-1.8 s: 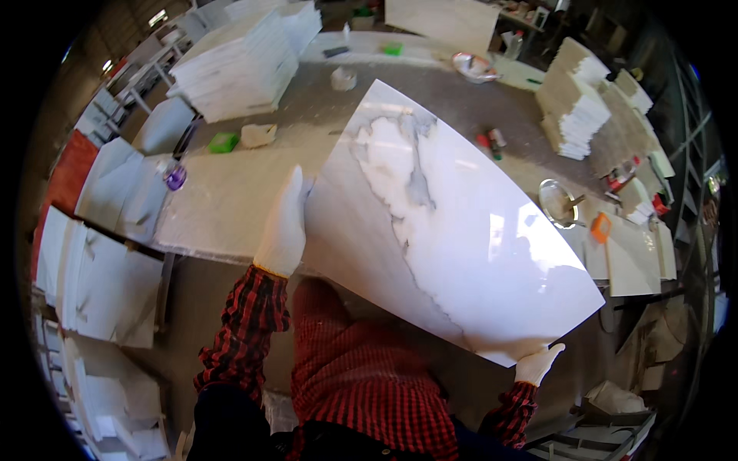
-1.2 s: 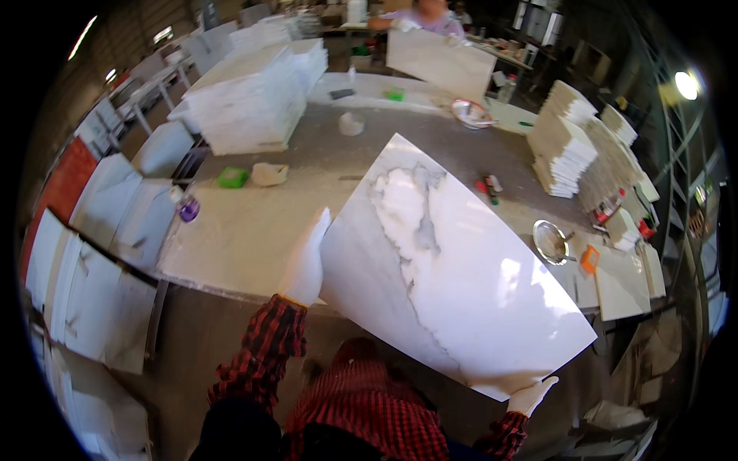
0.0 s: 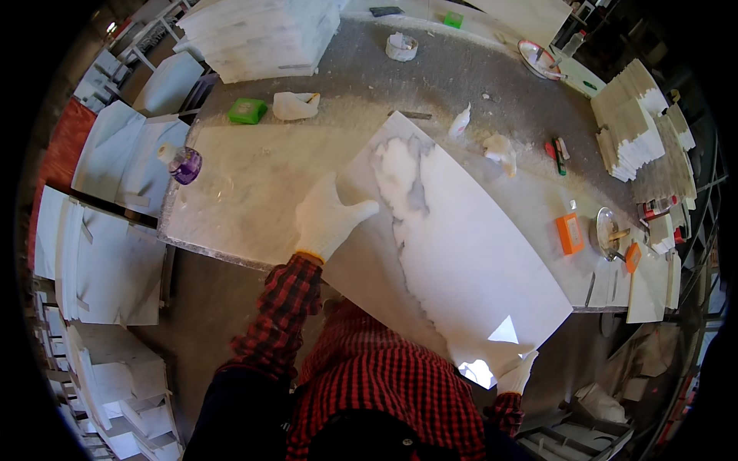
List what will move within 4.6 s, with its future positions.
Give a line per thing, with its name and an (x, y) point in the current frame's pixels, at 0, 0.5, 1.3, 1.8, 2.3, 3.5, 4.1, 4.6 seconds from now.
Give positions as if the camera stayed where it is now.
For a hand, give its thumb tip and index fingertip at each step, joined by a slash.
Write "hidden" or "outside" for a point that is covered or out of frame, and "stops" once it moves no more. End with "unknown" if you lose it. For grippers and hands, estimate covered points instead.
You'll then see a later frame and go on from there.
white marble slab with gray veins: (441, 248) (439, 253) (440, 263) stops
metal scraper blade with angled tip: hidden hidden hidden hidden (597, 241) (441, 197) (446, 207) (452, 269)
left hand: (376, 205)/(342, 174) (393, 208)/(364, 151) (375, 212)/(345, 150) (368, 210)/(340, 147) (371, 210)/(339, 149) (373, 201)/(363, 153) (374, 202)/(366, 155) (373, 204)/(369, 162)
right hand: (537, 351)/(512, 344) (577, 334)/(577, 334) (603, 258)/(605, 254) (616, 254)/(614, 256) (608, 249)/(606, 249) (462, 203)/(457, 203) (471, 221)/(472, 215) (470, 289)/(470, 275)

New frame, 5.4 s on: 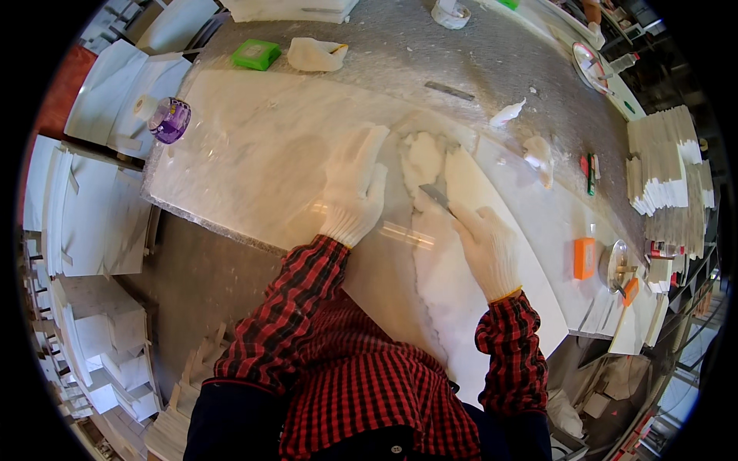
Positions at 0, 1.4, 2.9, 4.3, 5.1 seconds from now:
small white glue bottle: (507, 113) (507, 113) hidden (399, 210) (403, 218)
metal scraper blade with angled tip: (438, 198) (502, 212) hidden (508, 211) (510, 211)
left hand: (378, 167)/(382, 131) (390, 159)/(386, 131) (400, 168)/(386, 148) (383, 218)/(373, 205) (387, 221)/(378, 216)
right hand: (459, 224)/(456, 206) (510, 240)/(513, 227) (505, 221)/(512, 206) (514, 238)/(520, 226) (514, 237)/(519, 225)

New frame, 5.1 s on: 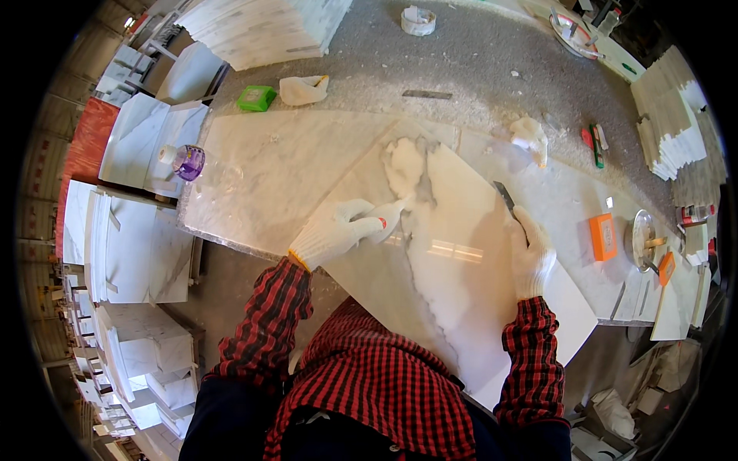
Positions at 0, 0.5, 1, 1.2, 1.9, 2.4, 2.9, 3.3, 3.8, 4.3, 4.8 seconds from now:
small white glue bottle: (385, 218) (386, 216) (376, 204) (362, 132) (387, 75) stops
metal scraper blade with angled tip: (506, 198) (505, 198) (507, 199) (505, 197) (505, 198) (507, 196) (565, 216) (635, 257) (635, 247) (596, 230) (444, 203)
left hand: (378, 224)/(375, 222) (379, 222)/(376, 220) (368, 207)/(369, 201) (357, 142)/(366, 136) (389, 87)/(375, 75) (349, 167)/(339, 139) (350, 205)/(343, 176) (340, 207)/(334, 178) (334, 207)/(328, 181) (344, 207)/(338, 182) (349, 209)/(340, 181)
right hand: (515, 224)/(520, 211) (516, 224)/(521, 211) (515, 225)/(520, 213) (514, 223)/(519, 211) (514, 226)/(519, 214) (515, 222)/(519, 210) (575, 239)/(578, 225) (638, 272)/(639, 262) (636, 264)/(635, 255) (604, 253)/(601, 240) (464, 216)/(461, 205)

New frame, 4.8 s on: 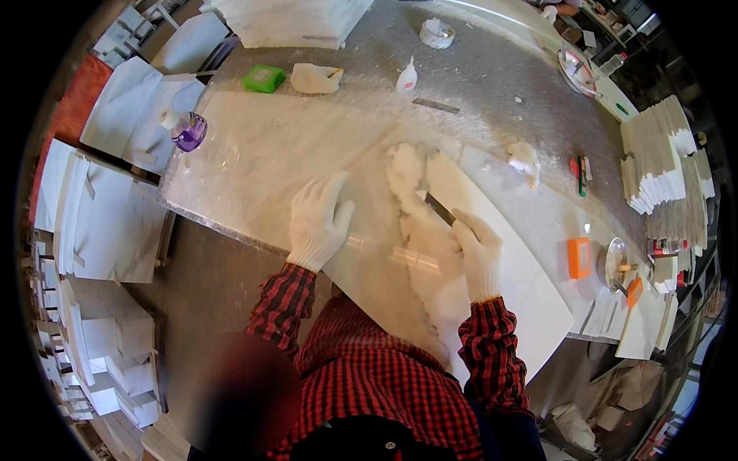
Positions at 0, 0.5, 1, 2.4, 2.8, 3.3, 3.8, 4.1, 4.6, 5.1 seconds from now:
metal scraper blade with angled tip: (441, 210) (439, 207) (443, 207) (532, 231) (501, 213) (501, 212) (500, 211) (502, 211) (506, 209) (375, 220)
left hand: (347, 204)/(343, 175) (346, 205)/(342, 175) (346, 204)/(342, 174) (401, 195)/(410, 176) (422, 197)/(425, 160) (411, 203)/(412, 165) (388, 178)/(393, 144) (416, 216)/(423, 181) (371, 179)/(376, 149) (313, 186)/(368, 163)
right hand: (460, 225)/(455, 214) (457, 222)/(453, 212) (462, 222)/(457, 213) (542, 256)/(544, 246) (512, 236)/(514, 225) (511, 235)/(513, 224) (512, 234)/(513, 223) (512, 234)/(514, 223) (515, 233)/(516, 221) (395, 246)/(397, 225)

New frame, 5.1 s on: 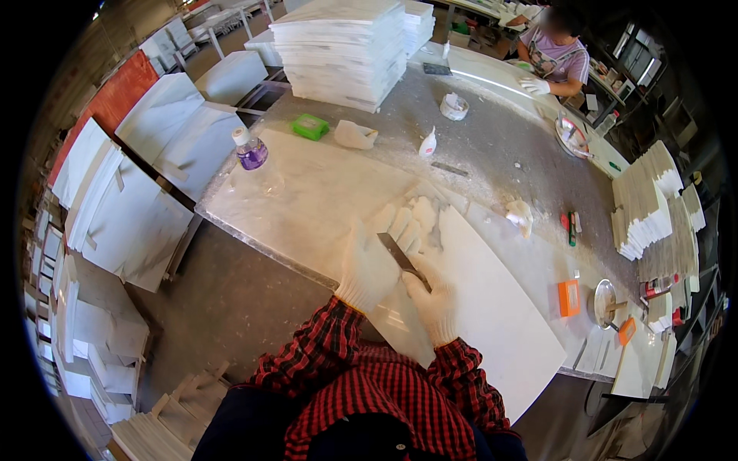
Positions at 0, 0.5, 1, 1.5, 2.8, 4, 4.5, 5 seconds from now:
metal scraper blade with angled tip: (397, 252) (400, 260) (432, 244) (406, 264) (426, 255) (488, 319) (494, 309) (496, 315)
flat metal scraper blade: (579, 354) (579, 354) (579, 354) (579, 354) (579, 354) (579, 354) (579, 350) (565, 329)
left hand: (353, 217)/(395, 207) (355, 231)/(394, 224) (366, 237)/(403, 235) (381, 254)/(401, 248) (424, 251)/(421, 258) (488, 341)/(481, 339) (492, 333)/(487, 335) (484, 329)/(475, 341)
right hand: (410, 274)/(413, 259) (415, 276)/(419, 274) (441, 263)/(442, 259) (421, 286)/(420, 282) (435, 277)/(435, 276) (577, 367)/(578, 378) (571, 361)/(570, 369) (551, 347)/(545, 343)

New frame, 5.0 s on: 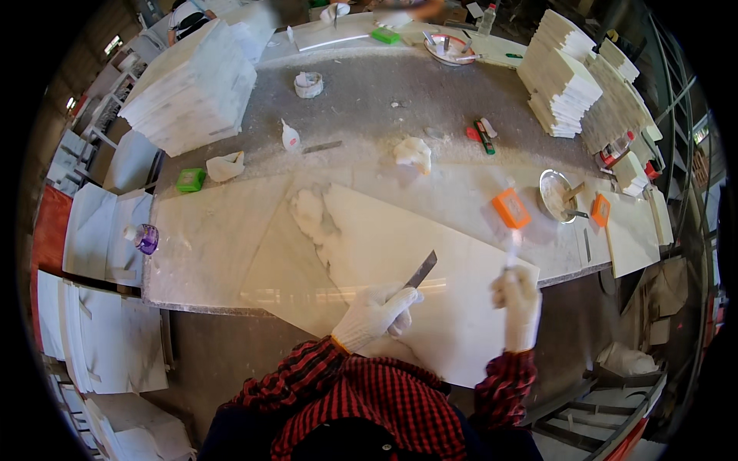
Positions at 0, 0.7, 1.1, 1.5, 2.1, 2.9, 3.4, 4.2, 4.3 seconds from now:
metal scraper blade with angled tip: (422, 271) (406, 271) (410, 269) (415, 267) (400, 271) (351, 238) (341, 228) (361, 243) (366, 246)
flat metal scraper blade: (513, 249) (423, 247) (403, 261) (399, 268) (562, 248) stops
left hand: (413, 292)/(414, 305) (391, 293)/(390, 305) (393, 292)/(391, 302) (391, 293)/(390, 302) (394, 298)/(401, 302) (291, 289)/(293, 289) (285, 277)/(271, 242) stops
right hand: (508, 273)/(502, 271) (424, 280)/(423, 278) (425, 284)/(422, 277) (417, 288)/(414, 288) (559, 259)/(565, 254) (355, 253)/(359, 247) (343, 250)/(348, 232) (359, 259)/(363, 237) (365, 262)/(371, 241)

